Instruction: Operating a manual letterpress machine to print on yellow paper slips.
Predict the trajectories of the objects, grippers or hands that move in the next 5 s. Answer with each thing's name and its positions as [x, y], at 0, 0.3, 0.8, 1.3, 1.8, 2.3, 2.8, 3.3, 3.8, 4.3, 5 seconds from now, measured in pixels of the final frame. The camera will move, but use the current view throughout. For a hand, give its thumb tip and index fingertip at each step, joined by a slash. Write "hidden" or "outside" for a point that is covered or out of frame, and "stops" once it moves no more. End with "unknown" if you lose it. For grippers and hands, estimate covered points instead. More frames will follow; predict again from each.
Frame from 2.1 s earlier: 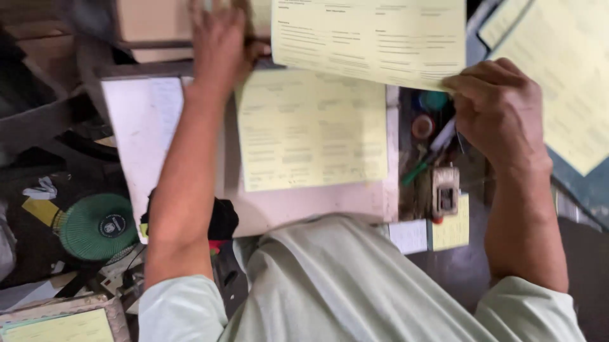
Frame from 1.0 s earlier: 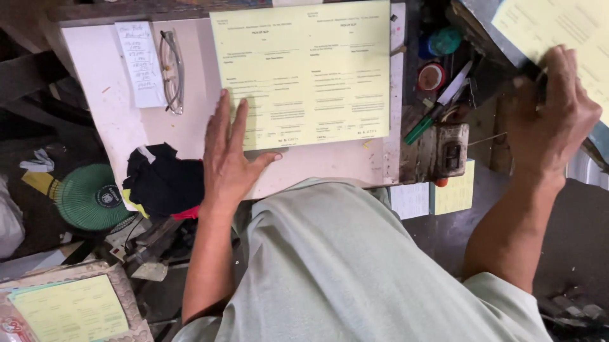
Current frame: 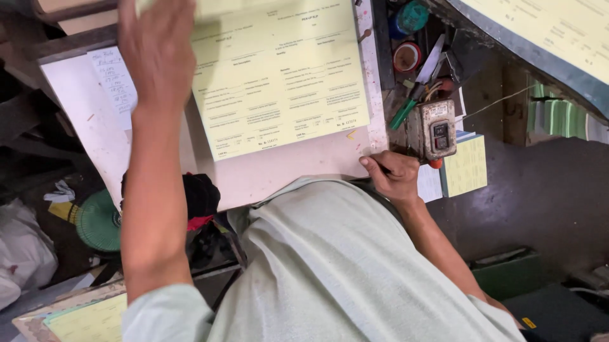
yellow printed slip sheet: [238, 8] [258, 74] [294, 84] stops
left hand: [173, 42]/[197, 30] [225, 160]/[238, 145] [63, 102]/[67, 90] outside [245, 138]/[199, 109] [277, 155]/[224, 124] [317, 156]/[306, 133] [332, 147]/[329, 129] [331, 149]/[324, 118] [333, 151]/[328, 122] [334, 149]/[328, 108]
right hand: [361, 159]/[368, 163] [359, 154]/[366, 161] [368, 158]/[377, 169] [382, 155]/[390, 170] [384, 145]/[393, 160] [376, 153]/[386, 167] [371, 152]/[379, 165] stops

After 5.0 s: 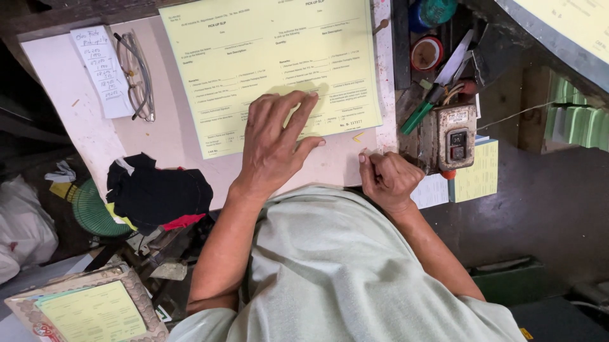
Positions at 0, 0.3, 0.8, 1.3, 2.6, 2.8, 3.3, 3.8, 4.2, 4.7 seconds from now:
yellow printed slip sheet: [276, 66] [276, 66] [276, 67] [278, 68] [258, 90] [240, 65] outside outside outside [176, 108]
left hand: [321, 143]/[313, 96] [323, 138]/[308, 92] [322, 147]/[304, 87] [326, 141]/[324, 111] [296, 109]/[287, 107] [239, 95]/[230, 96] outside outside unknown
right hand: [364, 151]/[374, 165] [365, 151]/[374, 166] [364, 152]/[373, 165] [366, 152]/[374, 164] [362, 157]/[369, 165] [361, 151]/[368, 145] unknown

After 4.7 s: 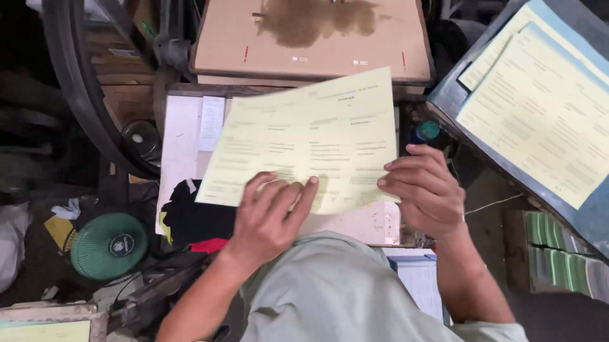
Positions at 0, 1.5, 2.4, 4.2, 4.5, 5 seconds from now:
yellow printed slip sheet: [304, 143] [319, 138] [310, 149] stops
yellow printed slip sheet: [542, 114] [542, 114] [480, 144] [294, 35] [295, 9] [295, 9]
yellow printed slip sheet: hidden hidden hidden [458, 88] [458, 88] [490, 107]
left hand: [301, 198]/[314, 177] [293, 191]/[269, 153] [292, 202]/[268, 160] [91, 18]/[79, 11] [71, 131]/[28, 131] [316, 130]/[308, 100]
right hand: [395, 184]/[384, 182] [457, 165]/[486, 149] [507, 195]/[505, 192] [337, 70]/[332, 63] [370, 115]/[379, 92] [457, 148]/[455, 136]

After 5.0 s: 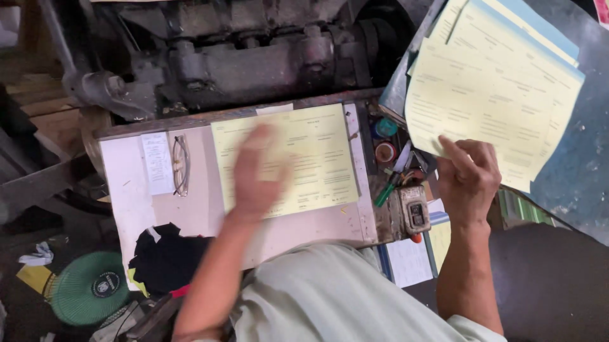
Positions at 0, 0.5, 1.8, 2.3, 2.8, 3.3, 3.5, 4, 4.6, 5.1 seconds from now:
yellow printed slip sheet: [232, 14] [232, 14] [282, 153] [274, 165] [274, 165] hidden hidden hidden hidden hidden
yellow printed slip sheet: [481, 114] [403, 111] hidden hidden [233, 51] [266, 156] [270, 164] [281, 154] [277, 163] [277, 163]
yellow printed slip sheet: [533, 66] [533, 66] [454, 109] [438, 116] [339, 78] [251, 21] [259, 40] hidden hidden [249, 82]
yellow printed slip sheet: hidden hidden hidden hidden [451, 96] [451, 96] [451, 96] [453, 115] [427, 121] [279, 46]
left hand: [290, 159]/[273, 131] [284, 112]/[275, 84] [264, 221]/[240, 191] [401, 174]/[413, 152] [249, 103]/[212, 62] [217, 221]/[219, 199] [257, 230]/[214, 190] [266, 218]/[233, 178] [393, 163]/[392, 163] [197, 110]/[204, 96]
right hand: [445, 149]/[441, 138] [471, 161]/[457, 162] [419, 135]/[438, 114] [427, 168]/[423, 174] [398, 113]/[395, 118] [303, 36]/[294, 31] [304, 81]/[292, 54] [434, 135]/[442, 116] [431, 177]/[423, 168] [353, 63]/[352, 69]

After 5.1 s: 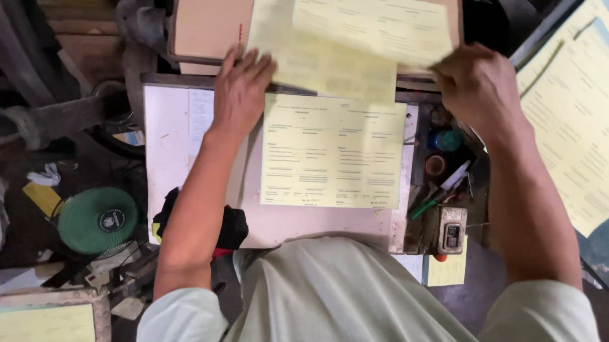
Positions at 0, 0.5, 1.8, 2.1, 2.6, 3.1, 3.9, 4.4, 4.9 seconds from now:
yellow printed slip sheet: [319, 57] [326, 147] [332, 161] [332, 161] hidden hidden hidden hidden hidden
yellow printed slip sheet: [373, 28] [325, 24] [325, 39] [310, 68] [304, 147] [337, 154] [415, 182] stops
yellow printed slip sheet: [576, 133] [576, 133] [440, 93] [348, 9] [335, 4] [337, 7] [339, 12] [308, 143] [328, 163]
yellow printed slip sheet: hidden hidden [561, 132] [561, 132] [561, 132] [529, 165] [547, 143] [546, 130] [565, 151]
metal press lever with reddish handle: [33, 123] [33, 123] [33, 123] [33, 123] [33, 123] [33, 123] [33, 123] [33, 123] [45, 17]
left hand: [260, 74]/[273, 60] [291, 208]/[272, 166] [322, 80]/[304, 20] [246, 114]/[265, 105] [281, 209]/[260, 160] [294, 209]/[278, 158] [332, 77]/[313, 4] [272, 205]/[274, 173] unknown
right hand: [443, 68]/[439, 74] [380, 62]/[383, 31] [490, 152]/[478, 152] [412, 41]/[408, 46] [374, 79]/[380, 36] [506, 188]/[509, 177] [554, 208]/[543, 205] [542, 212]/[543, 200] [552, 221]/[563, 219]

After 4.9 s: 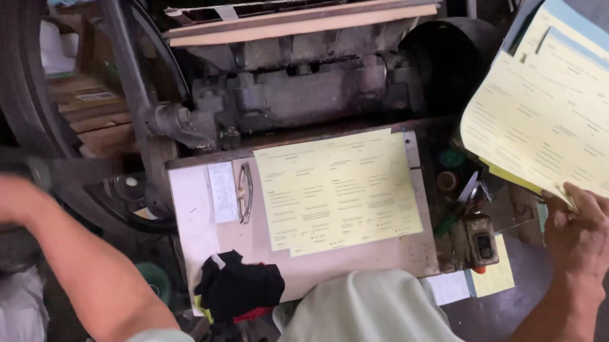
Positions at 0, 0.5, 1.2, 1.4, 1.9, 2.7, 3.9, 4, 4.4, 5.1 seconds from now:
yellow printed slip sheet: [328, 190] [328, 190] [321, 180] [323, 181] [326, 182] [324, 180] hidden hidden hidden hidden
yellow printed slip sheet: [542, 128] [542, 123] [322, 55] [302, 40] [284, 19] hidden [321, 172] [322, 173] [343, 181] [343, 181]
yellow printed slip sheet: hidden hidden [556, 111] [556, 111] [556, 111] [520, 140] hidden hidden hidden [276, 87]
yellow printed slip sheet: hidden hidden hidden hidden hidden [509, 122] [509, 122] [509, 122] [523, 149] [370, 99]
metal press lever with reddish handle: [49, 117] [49, 52] [52, 214] stops
right hand: [557, 196]/[567, 191] [552, 190]/[541, 188] [390, 75]/[377, 77] [362, 56]/[352, 56] [410, 160]/[422, 126] [513, 200]/[509, 191] [386, 123]/[388, 105] [418, 147]/[435, 121] [514, 179]/[510, 165] [451, 124]/[441, 128]

